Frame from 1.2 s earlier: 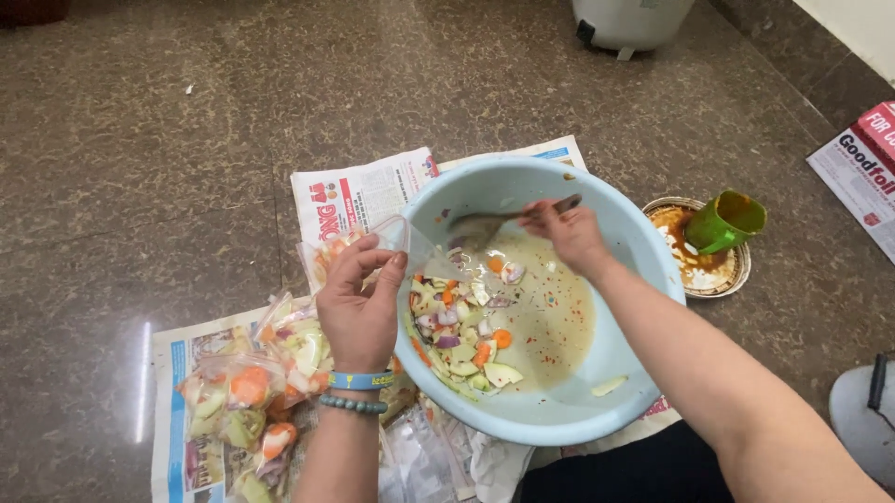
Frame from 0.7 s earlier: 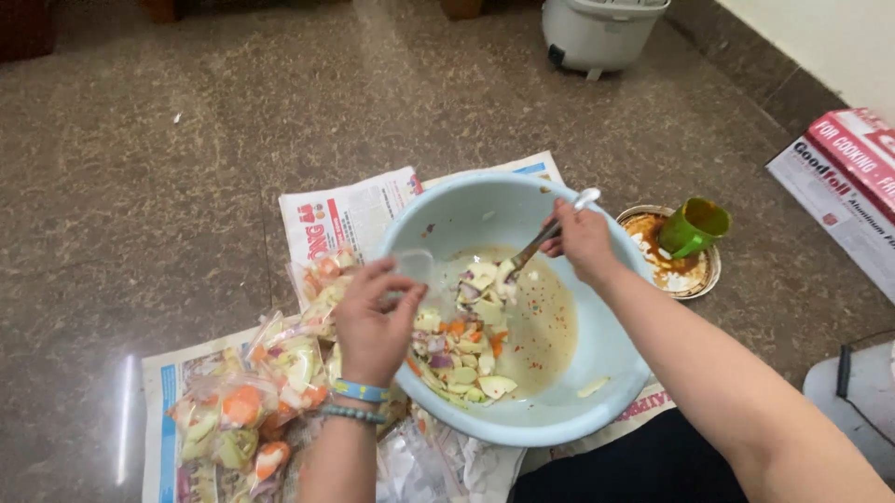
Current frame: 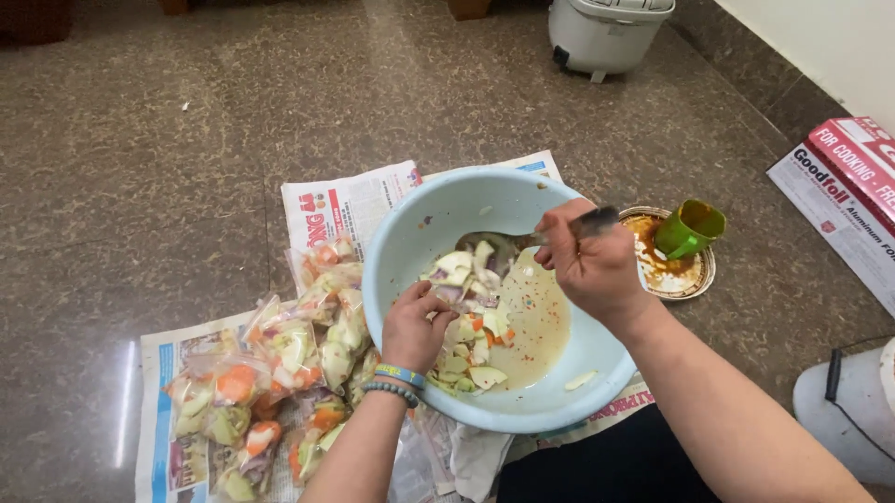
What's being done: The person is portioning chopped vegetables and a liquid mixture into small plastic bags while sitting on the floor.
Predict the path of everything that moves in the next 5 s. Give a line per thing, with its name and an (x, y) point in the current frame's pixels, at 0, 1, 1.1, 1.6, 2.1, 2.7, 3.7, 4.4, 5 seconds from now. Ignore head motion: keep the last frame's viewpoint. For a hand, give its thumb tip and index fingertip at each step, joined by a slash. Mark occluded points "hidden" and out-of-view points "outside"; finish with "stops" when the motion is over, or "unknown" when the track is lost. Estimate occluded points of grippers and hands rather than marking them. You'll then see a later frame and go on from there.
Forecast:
metal spoon: (529, 240) (513, 264) (514, 262) (524, 258) (524, 258) (541, 282) (517, 248) (491, 283) (487, 290)
small clear plastic bag: (447, 310) (444, 320) (445, 327) (445, 329) (446, 332) (428, 336) (427, 324) stops
left hand: (453, 314)/(448, 313) (452, 319)/(441, 317) (442, 313)/(432, 310) (441, 323)/(431, 324) (445, 337)/(438, 338) (426, 328)/(421, 330) (423, 319)/(420, 317) (427, 328)/(421, 326) (425, 329)/(422, 328)
right hand: (545, 214)/(537, 235) (536, 257)/(528, 275) (537, 258)/(526, 274) (556, 237)/(541, 267) (550, 230)/(537, 252) (537, 241)/(552, 261) (550, 205)/(533, 238) (502, 271)/(500, 289) (497, 284)/(499, 294)

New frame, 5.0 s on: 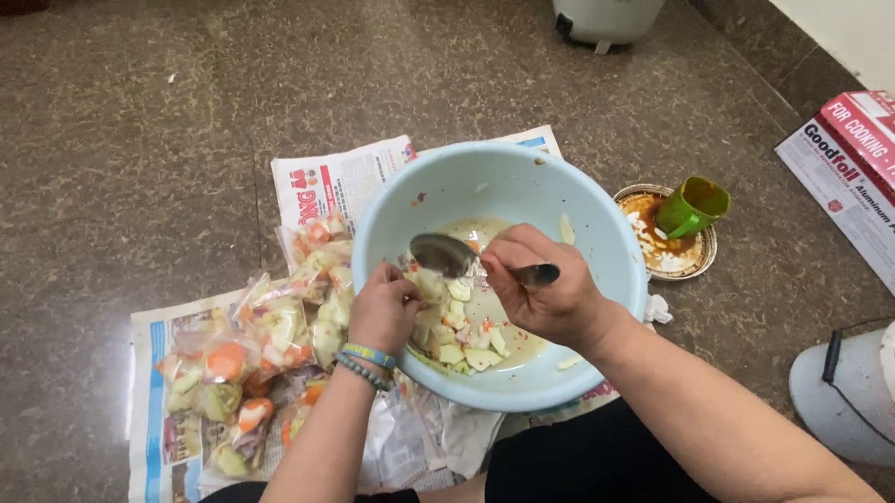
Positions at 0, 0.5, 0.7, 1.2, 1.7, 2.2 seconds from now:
metal spoon: (475, 261) (509, 240) (529, 228) (561, 211) (561, 211) (572, 219)
small clear plastic bag: (427, 302) (426, 300) (427, 302) (422, 302) (396, 288) (417, 276)
left hand: (420, 305)/(417, 304) (420, 307)/(416, 312) (416, 304)/(416, 301) (416, 307)/(411, 304) (379, 290)/(372, 286) (396, 274)/(389, 270)
right hand: (485, 255)/(488, 266) (507, 221)/(516, 230) (469, 306)/(471, 300) (577, 193)/(572, 202) (564, 206)/(563, 212) (579, 200)/(579, 212)

